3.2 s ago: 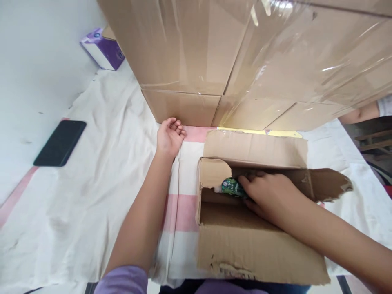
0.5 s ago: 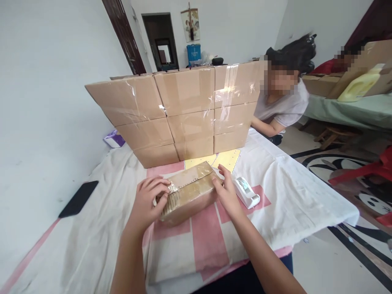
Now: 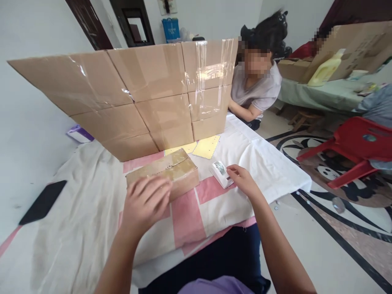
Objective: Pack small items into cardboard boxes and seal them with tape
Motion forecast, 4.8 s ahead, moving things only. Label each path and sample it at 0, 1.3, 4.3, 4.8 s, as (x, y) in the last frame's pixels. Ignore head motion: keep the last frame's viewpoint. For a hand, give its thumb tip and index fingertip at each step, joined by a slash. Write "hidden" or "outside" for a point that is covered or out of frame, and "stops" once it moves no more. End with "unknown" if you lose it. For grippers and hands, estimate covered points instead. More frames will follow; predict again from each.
white tape dispenser: (221, 173) (225, 177) (236, 156) (237, 157)
left hand: (170, 199)/(175, 189) (228, 190)/(220, 163) (188, 208)/(189, 215) (168, 219)/(179, 213)
right hand: (228, 170)/(226, 171) (231, 183)/(236, 186) (236, 163)/(243, 152) (174, 223)/(168, 223)

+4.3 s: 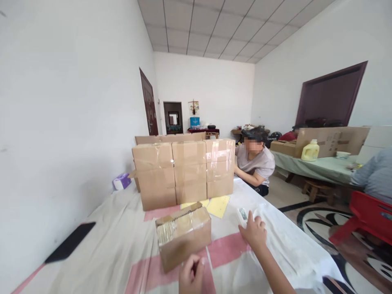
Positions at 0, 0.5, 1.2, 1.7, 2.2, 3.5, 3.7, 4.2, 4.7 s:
small cardboard box with torn label: (184, 234) (184, 234) (184, 230) (184, 230) (185, 233) (270, 197) (244, 188) stops
left hand: (202, 256)/(202, 270) (190, 254)/(196, 254) (180, 238)/(178, 221) (181, 239)/(182, 219) (178, 238)/(184, 224) (184, 243)/(189, 238) (174, 239)/(180, 235) (133, 207)/(135, 206) (130, 206)/(133, 206)
right hand: (244, 223)/(249, 213) (196, 251)/(192, 251) (183, 214)/(186, 216) (182, 214)/(183, 218) (184, 216)/(189, 202) (271, 201)/(284, 194) (243, 193)/(254, 184) (161, 197)/(159, 194) (131, 176)/(141, 168)

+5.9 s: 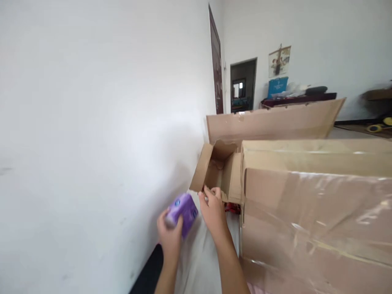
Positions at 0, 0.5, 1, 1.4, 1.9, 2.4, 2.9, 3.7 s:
small plain cardboard box: (219, 173) outside hidden hidden hidden hidden hidden hidden
purple tissue pack: (183, 214) (212, 265) outside hidden hidden hidden hidden hidden
right hand: (199, 193)/(198, 187) outside unknown

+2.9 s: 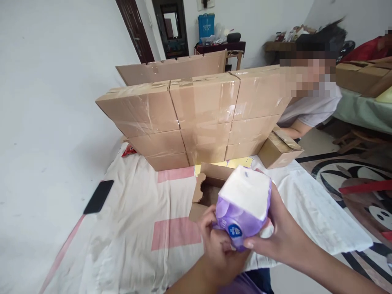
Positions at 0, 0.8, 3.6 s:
small plain cardboard box: (209, 192) (222, 204) (248, 222)
purple tissue pack: (243, 204) (214, 193) hidden
left hand: (245, 239)/(227, 240) (193, 187)/(197, 191) (284, 234)/(283, 224)
right hand: (244, 231)/(257, 172) (220, 206)/(211, 186) unknown

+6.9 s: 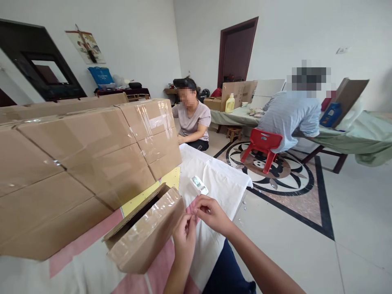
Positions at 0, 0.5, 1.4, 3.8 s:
small plain cardboard box: (147, 229) (153, 222) (147, 218) (149, 215)
left hand: (195, 216)/(197, 221) (149, 216)/(149, 202) (159, 228)/(150, 206) (154, 217)/(157, 204)
right hand: (193, 210)/(194, 216) (170, 202)/(174, 206) (155, 207)/(155, 208) (164, 204)/(154, 193)

